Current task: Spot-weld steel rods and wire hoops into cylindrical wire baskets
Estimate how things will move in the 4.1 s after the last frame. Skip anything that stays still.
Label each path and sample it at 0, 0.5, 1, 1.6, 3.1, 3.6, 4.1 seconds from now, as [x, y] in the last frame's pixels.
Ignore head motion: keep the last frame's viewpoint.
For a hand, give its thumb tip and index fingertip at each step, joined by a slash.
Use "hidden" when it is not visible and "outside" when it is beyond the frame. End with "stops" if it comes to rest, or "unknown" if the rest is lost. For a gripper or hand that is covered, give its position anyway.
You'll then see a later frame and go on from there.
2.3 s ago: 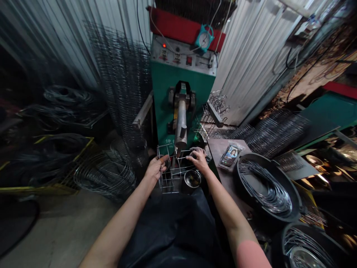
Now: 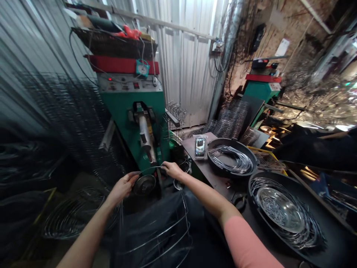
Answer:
round wire basket with handle: [155, 227] [157, 235] [155, 235] [152, 231] [160, 232] [162, 216] [162, 217]
left hand: [141, 177]/[141, 175] [138, 177]/[140, 175] [137, 177]/[140, 175] [139, 177]/[140, 177] [142, 174]/[147, 172] [145, 166]/[148, 166] unknown
right hand: [161, 167]/[160, 170] [159, 166]/[159, 170] [154, 170]/[155, 170] [153, 171]/[153, 171] [158, 168]/[155, 168] [161, 162]/[158, 161] [158, 161]/[158, 162]

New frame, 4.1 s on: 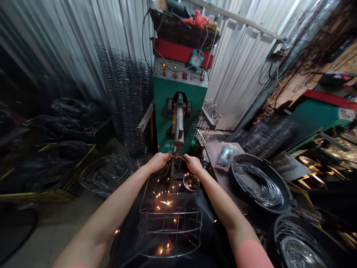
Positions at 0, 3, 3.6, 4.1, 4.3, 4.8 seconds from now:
round wire basket with handle: [172, 217] hidden [162, 196] [162, 195] [161, 192] [160, 188]
short steel rod: hidden hidden [195, 176] [187, 168] [184, 166] [181, 161]
right hand: [183, 159]/[182, 159] outside [194, 177]/[195, 182] [187, 167]/[186, 172] [185, 165]/[184, 170] [180, 161]/[180, 165]

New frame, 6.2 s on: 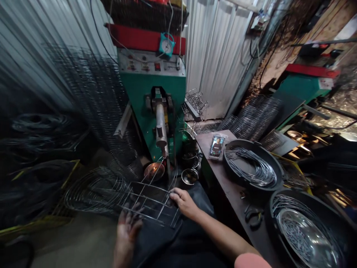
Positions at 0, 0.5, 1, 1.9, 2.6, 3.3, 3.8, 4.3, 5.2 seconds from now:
round wire basket with handle: [153, 201] [150, 203] [163, 208] [158, 205] [149, 206] [150, 196] [150, 190] [146, 189] [136, 234]
short steel rod: hidden hidden hidden hidden [174, 172] [170, 164] [169, 159] hidden hidden
left hand: [141, 219]/[132, 203] [146, 234]/[158, 227] [149, 242]/[165, 246] [152, 211]/[146, 205] [141, 215]/[136, 210] [141, 203]/[139, 199] [143, 192]/[140, 191] [146, 190]/[139, 192] [108, 240]/[110, 235]
right hand: [168, 195]/[168, 201] [169, 203]/[168, 207] [190, 198]/[183, 203] unknown

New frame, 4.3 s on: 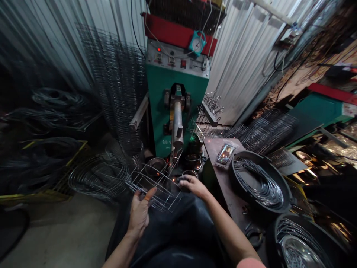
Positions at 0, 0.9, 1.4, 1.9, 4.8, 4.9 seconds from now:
round wire basket with handle: [153, 186] [139, 232] hidden hidden hidden hidden
left hand: [154, 187]/[146, 187] [111, 234]/[113, 228] unknown
right hand: [179, 180]/[177, 180] [188, 222]/[182, 210] unknown

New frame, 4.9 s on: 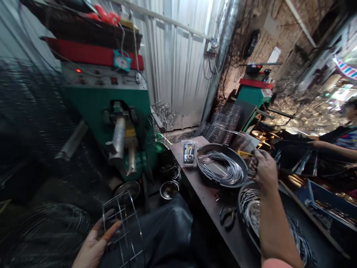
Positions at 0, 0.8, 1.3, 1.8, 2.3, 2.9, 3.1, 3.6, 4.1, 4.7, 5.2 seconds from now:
round wire basket: [123, 229] [94, 209] [108, 202] [111, 199] [113, 196] [114, 194] [113, 194] [117, 194] [116, 193] [116, 192] [116, 189]
bent wire handle: hidden [151, 180] [144, 190] [143, 176] [142, 177] [143, 175] [143, 176] [148, 175] [146, 172] [138, 174] [138, 174]
left hand: [119, 224]/[113, 214] [95, 199]/[95, 199] [108, 191]/[108, 192] [112, 186]/[113, 188] [113, 183]/[113, 185] [114, 180]/[113, 182] [115, 180]/[114, 182] [114, 181]/[113, 183] [112, 182]/[111, 184] [111, 180]/[111, 181] [112, 175]/[112, 178]

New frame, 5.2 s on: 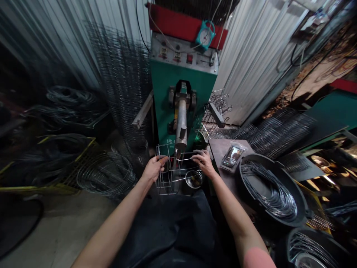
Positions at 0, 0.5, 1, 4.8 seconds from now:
round wire basket: [168, 170] [168, 170] [164, 200] [157, 202]
bent wire handle: [187, 164] [188, 165] [198, 173] [183, 188]
left hand: [170, 158]/[167, 159] [169, 158]/[166, 159] [150, 194]/[151, 179] [150, 227]/[148, 208]
right hand: [193, 159]/[190, 159] [194, 160]/[193, 157] [182, 196]/[176, 199] [235, 166]/[234, 160]

